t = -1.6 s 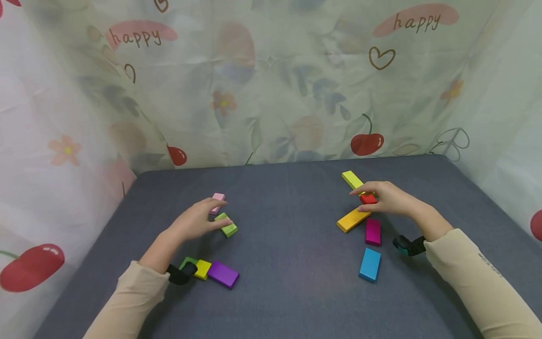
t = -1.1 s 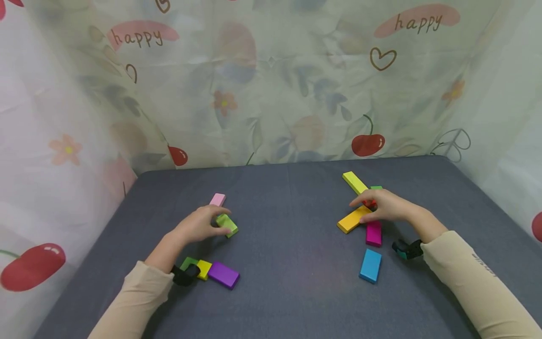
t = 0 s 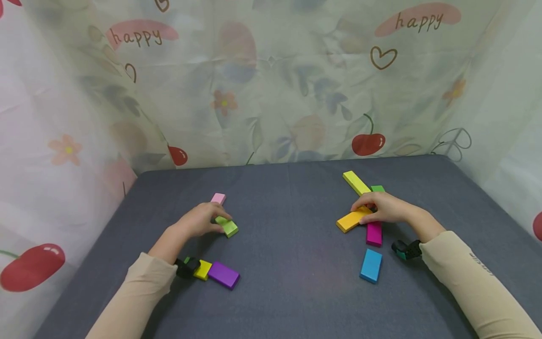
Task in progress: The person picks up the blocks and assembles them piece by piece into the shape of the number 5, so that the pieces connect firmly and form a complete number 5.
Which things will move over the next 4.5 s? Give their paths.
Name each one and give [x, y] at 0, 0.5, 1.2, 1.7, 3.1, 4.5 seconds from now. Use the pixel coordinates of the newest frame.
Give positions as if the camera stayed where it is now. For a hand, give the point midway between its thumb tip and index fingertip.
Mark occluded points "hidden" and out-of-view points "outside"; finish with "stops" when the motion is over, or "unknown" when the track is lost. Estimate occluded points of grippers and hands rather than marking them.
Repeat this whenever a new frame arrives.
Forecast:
long orange block: [355, 219] [352, 217] [330, 204] [314, 201] [296, 198] [295, 196]
right hand: [352, 215] [349, 214] [330, 203] [315, 200] [297, 196] [303, 194]

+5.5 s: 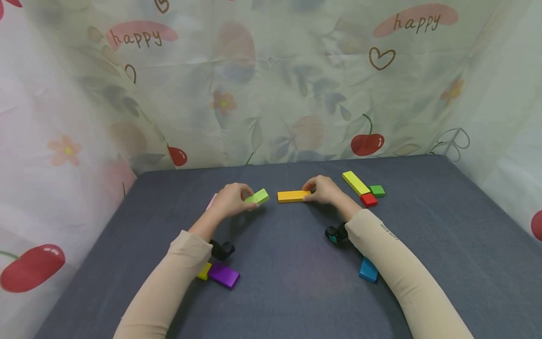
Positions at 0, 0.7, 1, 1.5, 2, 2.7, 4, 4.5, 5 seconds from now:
lime green rectangular block: [257, 198] [265, 197] [268, 199] [269, 200] [272, 201] stops
left hand: [257, 200] [264, 200] [267, 202] [269, 201] [270, 198] [271, 199] [274, 198] stops
right hand: [302, 194] [302, 194] [302, 194] [302, 193] [302, 194] [302, 193] [318, 187] [335, 185] [357, 192]

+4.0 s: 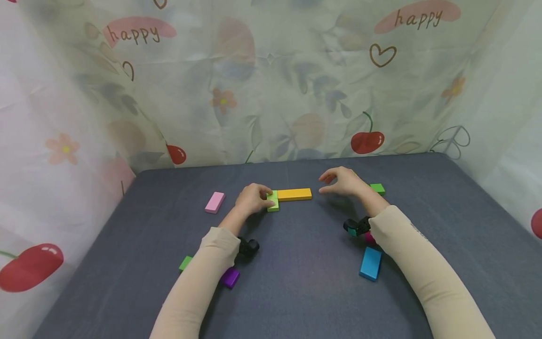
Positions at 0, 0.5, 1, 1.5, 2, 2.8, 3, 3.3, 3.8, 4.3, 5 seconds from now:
small red square block: [369, 199] [369, 199] [369, 199] [369, 198] [369, 199] [346, 191] [337, 190] [326, 191] [319, 193] stops
right hand: [318, 185] [336, 183] [357, 190] [364, 197] [365, 198] [344, 192] [336, 191] [325, 192] [319, 193] stops

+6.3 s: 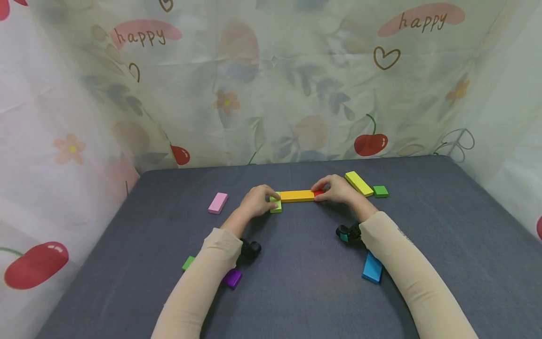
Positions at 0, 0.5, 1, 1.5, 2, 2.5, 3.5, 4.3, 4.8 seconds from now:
light pink rectangular block: [218, 202] [218, 202] [218, 202] [219, 201] [220, 202] [237, 203] [267, 220] [273, 222] [274, 225]
left hand: [279, 201] [266, 191] [227, 193] [222, 200] [223, 201] [238, 202] [268, 220] [274, 223] [274, 227]

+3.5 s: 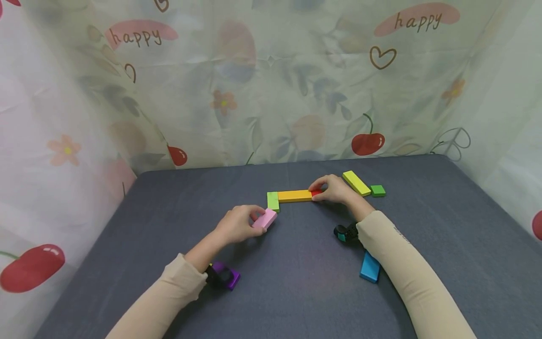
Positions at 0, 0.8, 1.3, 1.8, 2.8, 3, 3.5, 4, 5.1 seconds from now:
left hand: [266, 220] [272, 223] [272, 227] [271, 228] [273, 224] [271, 218] [274, 212] stops
right hand: [310, 194] [309, 194] [310, 194] [310, 194] [310, 193] [310, 193] [309, 194] [310, 193] [337, 181]

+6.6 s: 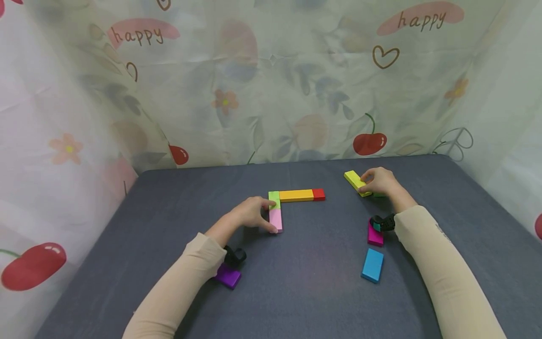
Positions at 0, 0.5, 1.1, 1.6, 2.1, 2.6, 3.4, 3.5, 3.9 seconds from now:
long yellow block: [358, 184] [357, 183] [346, 184] [331, 193] [318, 206] [309, 216] [303, 221] stops
right hand: [357, 185] [358, 184] [349, 184] [336, 193] [325, 205] [315, 214] [309, 218] stops

